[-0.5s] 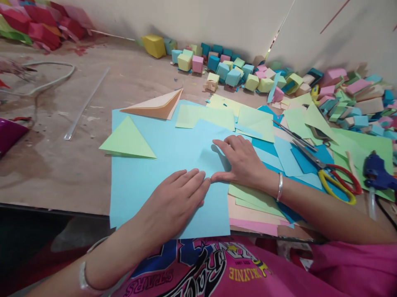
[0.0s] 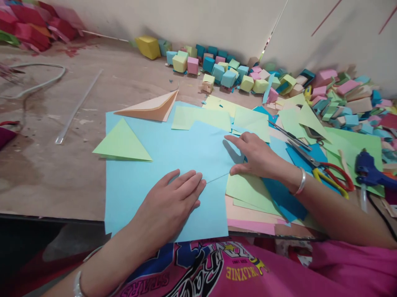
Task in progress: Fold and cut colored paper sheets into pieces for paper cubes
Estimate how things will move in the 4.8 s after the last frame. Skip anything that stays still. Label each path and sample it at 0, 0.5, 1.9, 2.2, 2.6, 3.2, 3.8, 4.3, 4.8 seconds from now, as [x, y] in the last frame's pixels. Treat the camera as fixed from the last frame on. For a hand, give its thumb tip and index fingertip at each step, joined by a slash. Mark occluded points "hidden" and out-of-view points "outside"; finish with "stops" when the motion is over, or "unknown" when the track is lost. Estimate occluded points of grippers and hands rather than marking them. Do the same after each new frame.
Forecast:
small light blue paper sheet: [203, 153] [208, 153] [198, 164] [192, 168] [198, 168] [193, 157] stops
left hand: [197, 196]/[206, 185] [197, 196]/[207, 185] [150, 207]/[177, 191] [153, 188]/[170, 173] [182, 189]/[197, 182] [182, 169]/[176, 169] [186, 168]/[169, 147] [182, 169]/[156, 132] [161, 167]/[161, 149]
right hand: [227, 171]/[225, 139] [240, 164]/[232, 132] [232, 175]/[228, 184] [234, 172]/[233, 183] [233, 171]/[231, 181] [234, 167]/[236, 174] [230, 166]/[236, 171] [232, 165]/[234, 168] [235, 172]/[239, 180]

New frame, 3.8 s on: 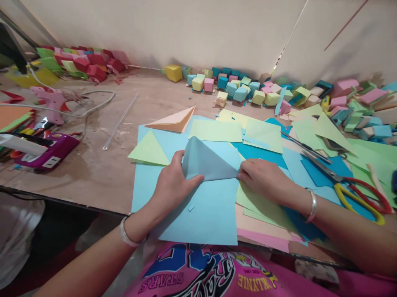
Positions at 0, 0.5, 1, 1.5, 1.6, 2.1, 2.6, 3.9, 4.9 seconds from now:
small light blue paper sheet: [208, 161] [208, 161] [207, 162] [203, 161] [202, 161] [214, 160] hidden [219, 161] [226, 160]
left hand: [200, 173]/[186, 154] [197, 175]/[176, 141] [179, 172]/[180, 155] [245, 200]/[242, 167] [240, 192]/[237, 162] [212, 165]/[216, 148] unknown
right hand: [241, 175]/[247, 180] [243, 173]/[245, 176] [247, 181]/[250, 189] [249, 181]/[250, 183] [246, 180]/[248, 183] [236, 185]/[227, 180] [250, 190]/[248, 196] [247, 191]/[250, 202] [341, 172]/[336, 173]

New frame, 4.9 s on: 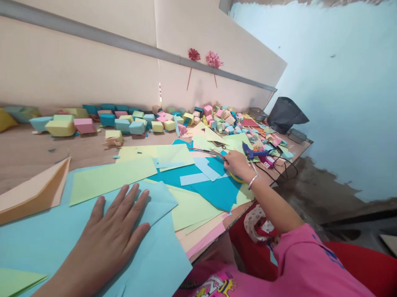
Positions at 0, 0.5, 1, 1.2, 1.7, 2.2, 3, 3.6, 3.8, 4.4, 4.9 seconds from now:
scissors with yellow and red handles: [228, 163] [226, 126] [222, 124] [223, 124] [224, 129] stops
metal craft knife: [208, 151] [208, 151] [208, 151] [208, 151] [201, 153] [188, 198] [186, 206] [186, 210] [185, 212] [183, 216] [175, 221]
left hand: [148, 224]/[148, 195] [143, 228]/[147, 197] [146, 230]/[147, 197] [146, 229]/[149, 197] [147, 224]/[149, 199] [150, 225]/[161, 204] [156, 231]/[170, 210] unknown
right hand: [228, 161]/[228, 162] [220, 119]/[222, 117] [219, 122]/[222, 119] [218, 122]/[221, 119] [210, 155]/[210, 156] [203, 196]/[200, 198] [202, 201]/[190, 201] [207, 205]/[192, 206] [204, 209]/[191, 207] [203, 214]/[188, 211] [193, 222]/[180, 216]

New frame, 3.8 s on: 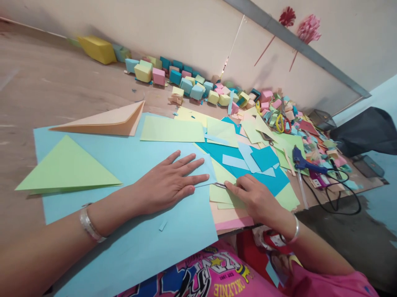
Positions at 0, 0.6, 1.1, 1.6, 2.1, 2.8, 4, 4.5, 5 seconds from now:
metal craft knife: [222, 186] [220, 188] [214, 189] [205, 192] [199, 191] [195, 193] [193, 191] [190, 192] [180, 206]
right hand: [239, 192]/[227, 184] [236, 196]/[224, 186] [226, 198]/[217, 187] [218, 200]/[210, 192] [215, 200]/[205, 191] [211, 206]/[199, 195] [210, 200]/[199, 191] [206, 204]/[194, 192] [203, 213]/[188, 203]

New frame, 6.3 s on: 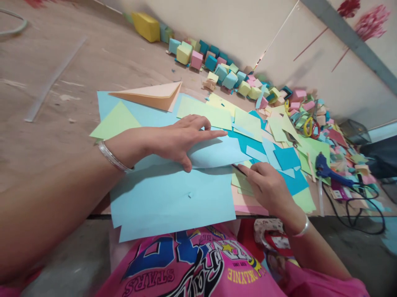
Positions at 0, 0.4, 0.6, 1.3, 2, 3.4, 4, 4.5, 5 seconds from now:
small light blue paper sheet: [216, 152] [218, 150] [216, 150] [216, 151] [218, 150] [223, 146] [228, 126] [222, 132] [222, 135]
metal craft knife: [239, 169] [205, 173] [204, 173] [192, 175] [247, 137] [298, 137] stops
left hand: [193, 168]/[227, 135] [190, 170]/[211, 156] [187, 172]/[207, 158] [182, 175]/[207, 158] [204, 155]/[216, 150] [211, 150]/[213, 153] [202, 119]/[216, 106] [211, 125]/[200, 139] [209, 125]/[205, 124]
right hand: [252, 176]/[238, 166] [226, 184]/[213, 173] [227, 183]/[213, 173] [212, 182]/[201, 174] [254, 152]/[250, 144] [236, 169]/[239, 177] [237, 131]/[238, 141] [234, 134]/[233, 142] [236, 133]/[232, 135]

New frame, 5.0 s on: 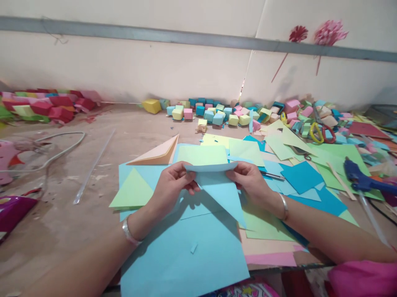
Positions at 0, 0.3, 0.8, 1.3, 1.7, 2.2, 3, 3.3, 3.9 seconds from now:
small light blue paper sheet: [214, 178] [219, 184] [215, 197] [214, 208] [215, 214] [218, 176] [222, 191] [227, 190] [225, 192]
left hand: [198, 174]/[196, 173] [199, 177]/[198, 174] [206, 184]/[206, 184] [209, 196]/[206, 206] [211, 201]/[211, 210] [185, 162]/[185, 168] [219, 206]/[223, 202] [221, 219]/[222, 198] [218, 213]/[219, 196]
right hand: [226, 173]/[225, 174] [232, 174]/[230, 172] [237, 183]/[229, 184] [227, 182]/[220, 188] [222, 202]/[226, 210] [235, 170]/[240, 179] [251, 197]/[244, 192] [274, 184]/[270, 179] [285, 172]/[276, 171]

